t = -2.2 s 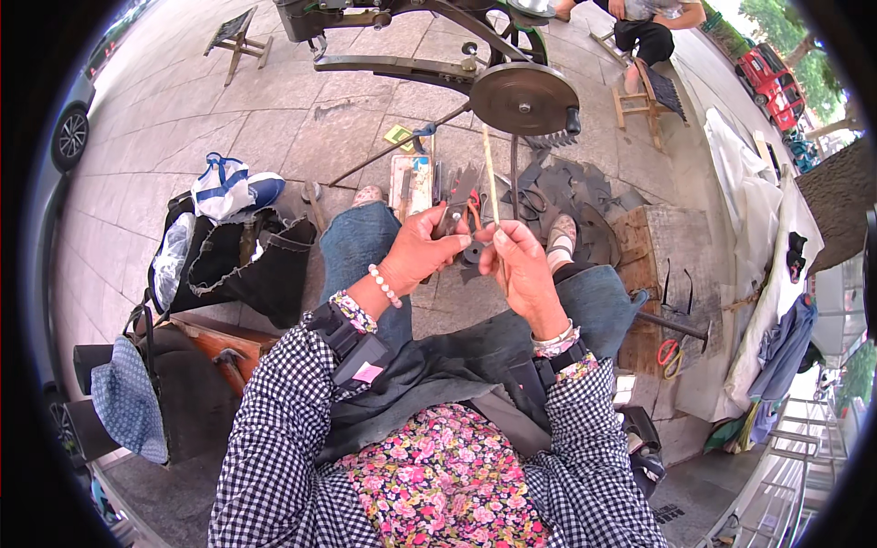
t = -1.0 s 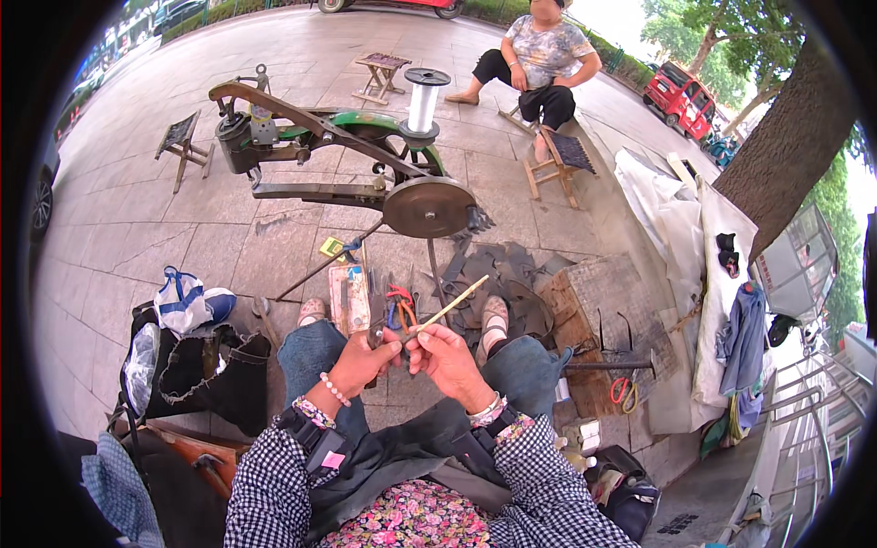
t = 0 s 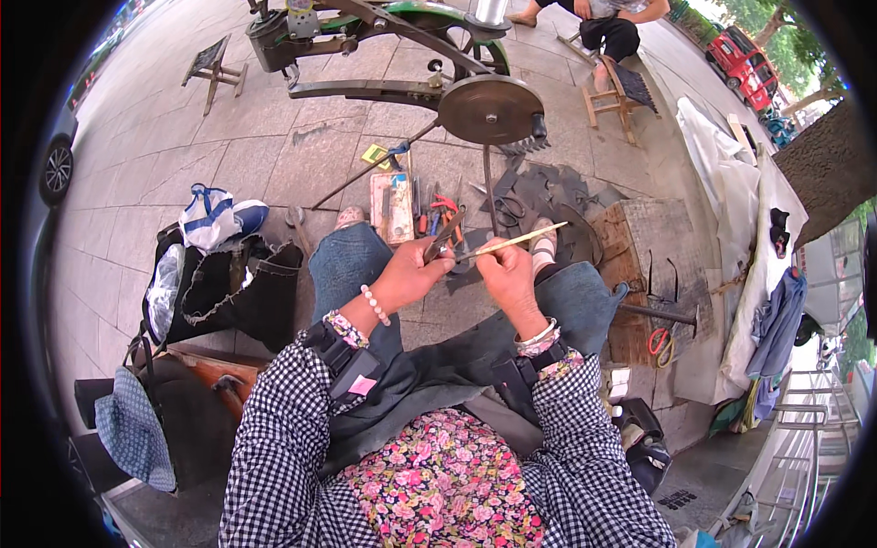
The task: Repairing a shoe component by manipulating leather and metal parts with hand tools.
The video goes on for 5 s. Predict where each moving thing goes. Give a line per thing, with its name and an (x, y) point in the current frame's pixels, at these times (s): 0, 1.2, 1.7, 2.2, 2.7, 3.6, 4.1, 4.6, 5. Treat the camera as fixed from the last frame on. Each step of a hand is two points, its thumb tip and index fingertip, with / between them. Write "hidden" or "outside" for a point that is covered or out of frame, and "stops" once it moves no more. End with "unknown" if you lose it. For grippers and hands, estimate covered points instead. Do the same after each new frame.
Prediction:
dark metal folding knife: (436, 247) (414, 234) (425, 241) (426, 244) stops
thin bamboo stick: (506, 244) (478, 203) (492, 221) (497, 222) (497, 222) (491, 211) (494, 223) (496, 223) (499, 234)
left hand: (451, 264)/(448, 264) (440, 241)/(440, 247) (448, 252)/(447, 263) (449, 259)/(445, 263) (449, 256)/(445, 259) (444, 253)/(442, 255) (446, 254)/(445, 260) stops
right hand: (482, 255)/(482, 262) (460, 292)/(450, 290) (473, 251)/(466, 245) (472, 248)/(464, 249) (472, 247)/(461, 242) (462, 261)/(461, 263) (470, 250)/(463, 247) (471, 248)/(467, 250) (474, 255)/(472, 256)

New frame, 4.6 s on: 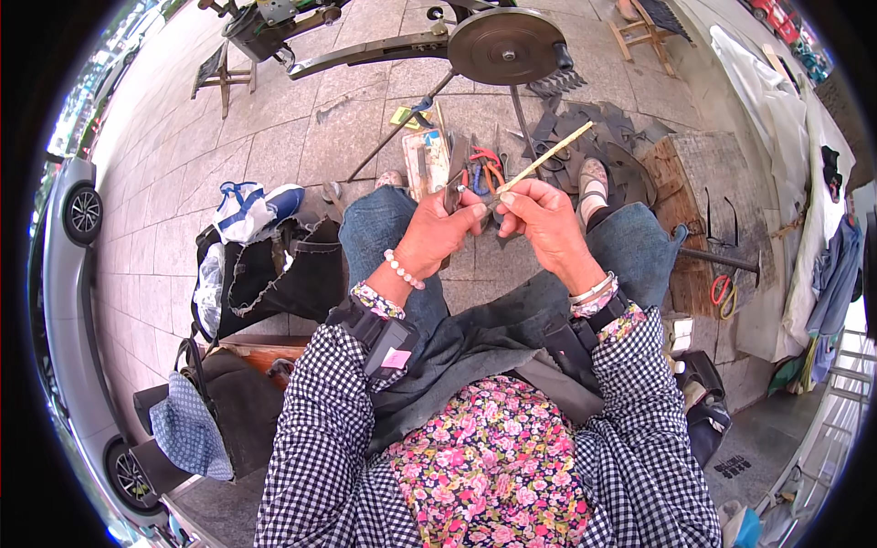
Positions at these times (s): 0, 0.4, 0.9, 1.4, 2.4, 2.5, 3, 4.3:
dark metal folding knife: (452, 197) (454, 202) (459, 201) (452, 195) (456, 208) (457, 209) (451, 201) (471, 201)
thin bamboo stick: (533, 166) (538, 177) (538, 177) (524, 160) (536, 188) (539, 190) (528, 169) (544, 175)
right hand: (509, 195)/(504, 198) (514, 203)/(512, 204) (500, 229)/(500, 232) (508, 200)/(500, 197) (503, 216)/(503, 217) (503, 217)/(503, 218) (501, 196)/(495, 202) (518, 204)/(514, 203)

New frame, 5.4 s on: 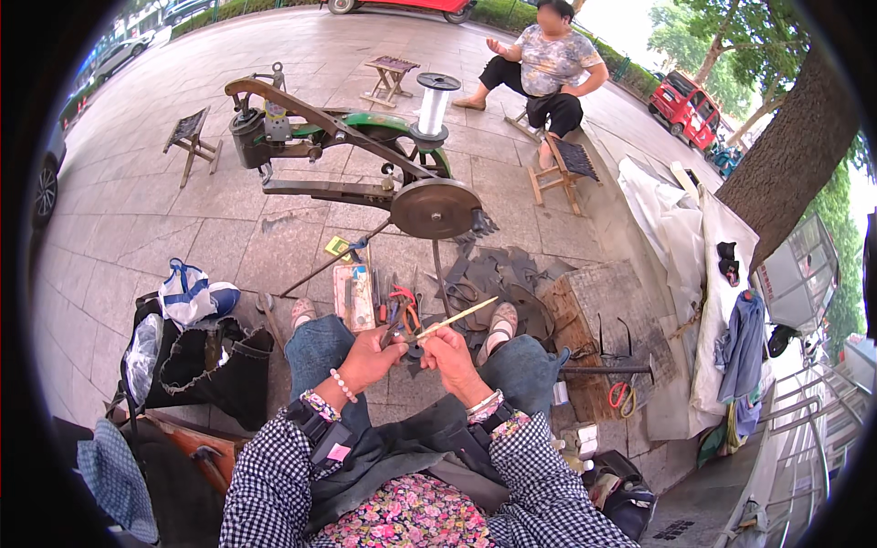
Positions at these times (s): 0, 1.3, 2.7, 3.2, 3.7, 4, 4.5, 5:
thin bamboo stick: (451, 319) (449, 307) (443, 320) (440, 304) (442, 301) (428, 295) (398, 300) (401, 305)
left hand: (406, 349)/(402, 348) (407, 340)/(405, 339) (402, 351)/(398, 352) (404, 338)/(404, 343) (405, 339)/(407, 345) (401, 332)/(401, 334) (392, 338)/(395, 339) (389, 344)/(385, 341)

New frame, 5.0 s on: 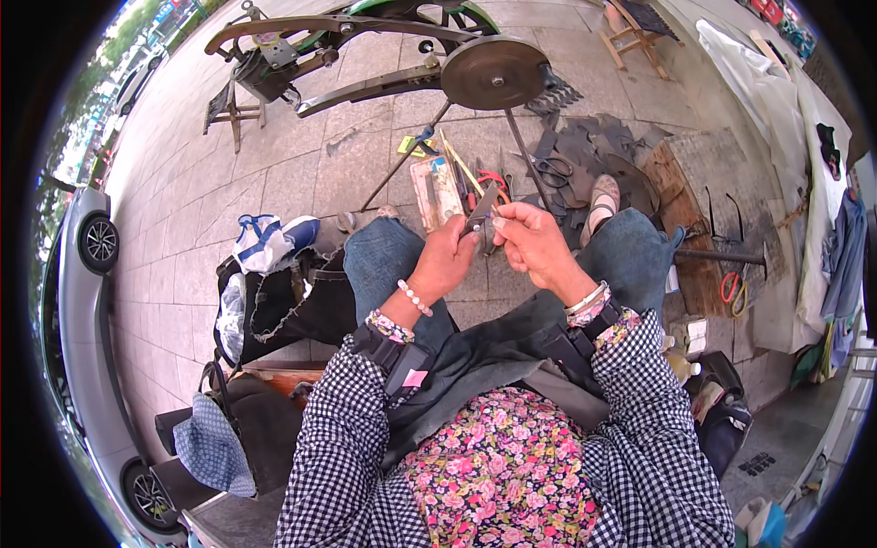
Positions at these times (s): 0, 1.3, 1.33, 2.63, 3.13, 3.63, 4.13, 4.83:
dark metal folding knife: (474, 225) (476, 221) (475, 219) (454, 221) (449, 222) (452, 223) (481, 229) (481, 235)
thin bamboo stick: (478, 189) (476, 191) (475, 191) (671, 188) (720, 234) (607, 185) (471, 194) (470, 197)
left hand: (472, 236)/(469, 234) (478, 231)/(475, 225) (478, 230)/(474, 224) (467, 229)/(466, 231) (463, 225)/(466, 232) (468, 229)/(465, 238) (483, 242)/(485, 227) (483, 248)/(485, 234)
right hand: (499, 221)/(495, 220) (498, 219)/(487, 215) (498, 219)/(487, 215) (662, 215)/(656, 203) (714, 250)/(709, 239) (614, 230)/(607, 216) (501, 234)/(488, 225) (496, 232)/(492, 242)

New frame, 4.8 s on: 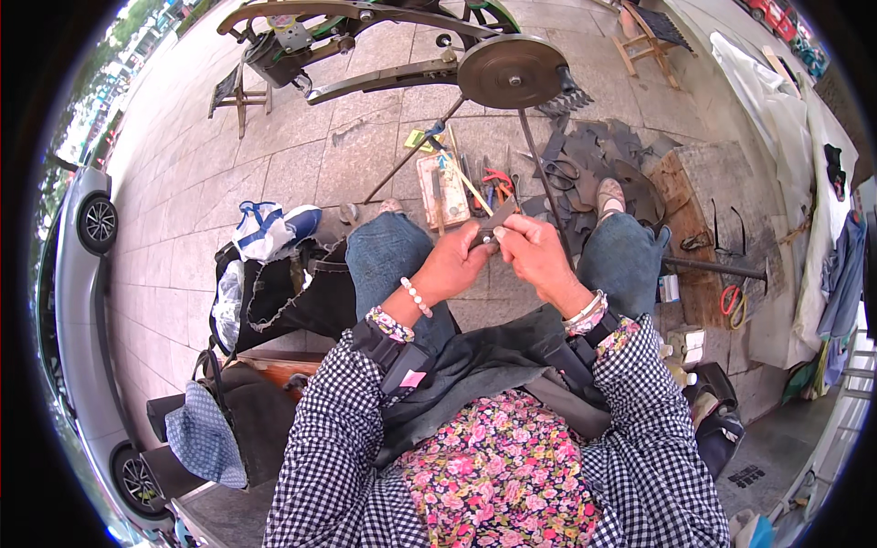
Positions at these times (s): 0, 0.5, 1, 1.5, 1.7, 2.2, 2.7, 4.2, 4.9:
right hand: (503, 233)/(498, 243) (494, 228)/(485, 220) (497, 232)/(495, 238) (496, 229)/(484, 222) (497, 230)/(487, 226) (499, 230)/(491, 227) (502, 232)/(494, 230) (504, 226)/(490, 220) (505, 234)/(503, 239)

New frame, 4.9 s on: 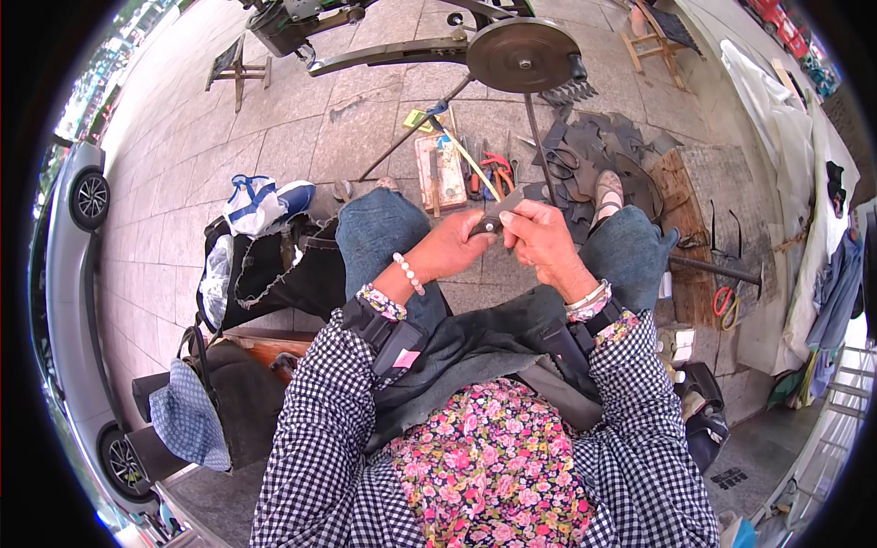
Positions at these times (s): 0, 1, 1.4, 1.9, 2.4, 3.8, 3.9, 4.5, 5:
dark metal folding knife: (489, 223) (486, 219) (476, 203) (486, 217) (462, 194) (468, 196) (470, 194) (490, 210) (478, 198)
thin bamboo stick: (489, 186) (488, 188) (481, 169) (486, 179) (488, 173) stops
left hand: (495, 237)/(498, 229) (490, 234)/(490, 225) (486, 214)/(491, 202) (491, 228)/(495, 219) (475, 207)/(476, 202) (472, 205)/(468, 194) (474, 206)/(470, 195) (489, 228)/(492, 215) (490, 220)/(493, 216)
right hand: (505, 217)/(503, 222) (503, 216)/(498, 220) (508, 204)/(491, 201) (507, 211)/(498, 217) (510, 208)/(497, 191) (510, 217)/(499, 209) (511, 215)/(500, 208) (512, 210)/(504, 210) (513, 204)/(500, 204)

